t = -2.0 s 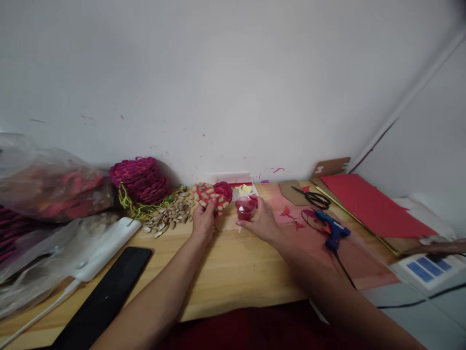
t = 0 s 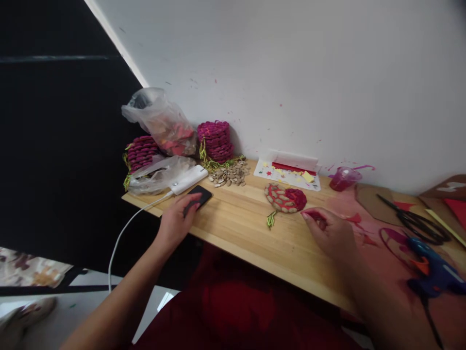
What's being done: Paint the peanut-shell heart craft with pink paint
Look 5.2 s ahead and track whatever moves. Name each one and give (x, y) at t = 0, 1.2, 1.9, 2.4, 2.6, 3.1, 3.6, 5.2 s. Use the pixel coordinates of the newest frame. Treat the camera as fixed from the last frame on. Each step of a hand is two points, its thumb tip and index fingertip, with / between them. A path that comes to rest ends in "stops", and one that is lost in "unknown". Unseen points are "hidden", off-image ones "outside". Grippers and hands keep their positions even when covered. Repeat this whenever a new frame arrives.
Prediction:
left hand: (201, 205)/(202, 198) (197, 207)/(181, 182) (197, 204)/(181, 180) (172, 197)/(169, 185) (171, 200)/(178, 197) (196, 222)/(195, 202) (221, 219)/(229, 200) (165, 212)/(165, 193)

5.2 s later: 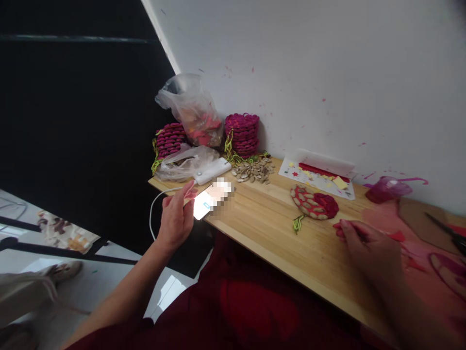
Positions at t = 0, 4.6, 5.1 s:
left hand: (192, 201)/(193, 182) (208, 219)/(184, 193) (208, 215)/(185, 195)

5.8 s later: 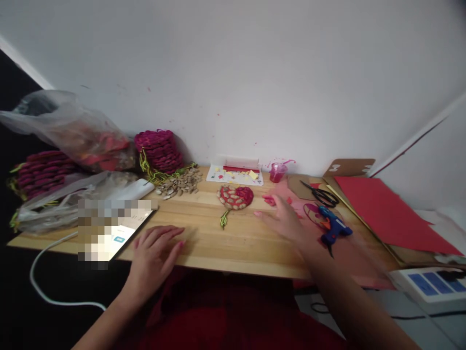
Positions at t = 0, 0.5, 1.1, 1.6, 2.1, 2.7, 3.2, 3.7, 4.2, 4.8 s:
peanut-shell heart craft: (235, 197) (237, 196) (224, 225) (218, 226) (235, 185) (254, 180) (275, 151) (257, 168) (215, 166) (219, 168)
small plastic cup of pink paint: (277, 172) (282, 171) (265, 181) (246, 193) (246, 193) (246, 193) (246, 193) (245, 191) (244, 189) (242, 181)
white and pink brush: hidden (283, 168) (266, 177) (249, 186) hidden hidden hidden hidden (246, 189) (252, 186)
left hand: (181, 239)/(183, 231) (236, 216)/(230, 216) (213, 230)/(202, 228) (198, 236)/(197, 235) (223, 200)/(211, 195) (239, 211)/(235, 203) (250, 171)/(250, 171) (246, 180)/(241, 184) (220, 174)/(217, 178) (226, 181)/(223, 182)
right hand: (258, 210)/(265, 198) (269, 175)/(292, 161) unknown

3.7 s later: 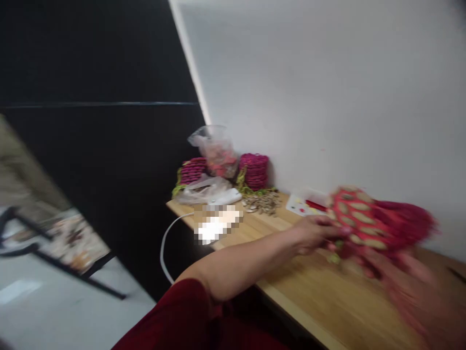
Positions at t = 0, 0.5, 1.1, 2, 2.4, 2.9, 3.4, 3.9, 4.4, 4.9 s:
peanut-shell heart craft: (375, 222) (306, 199) (310, 202) (303, 205) (304, 207) (305, 207) (308, 209) (308, 210) (309, 211) (314, 211)
small plastic cup of pink paint: (349, 243) (351, 240) (357, 231) (357, 231) (357, 231) (357, 231) (357, 231) (357, 231) hidden hidden
white and pink brush: hidden (341, 240) (349, 238) (356, 238) (356, 239) (394, 236) (353, 237) (341, 236) stops
left hand: (365, 233)/(348, 232) (317, 211)/(306, 213) (322, 221)/(311, 219) (321, 224)/(312, 224) (321, 226)/(312, 226) (324, 227)/(313, 226) (326, 231)/(321, 231) (324, 233)/(320, 233) (324, 234)/(317, 235) (327, 232)/(317, 231)
right hand: (360, 244)/(355, 244) (338, 244)/(344, 230) (345, 236)/(347, 241) (353, 233)/(348, 233) (358, 235)/(353, 234) (409, 234)/(400, 233) (354, 236)/(353, 233) (343, 238)/(341, 234) stops

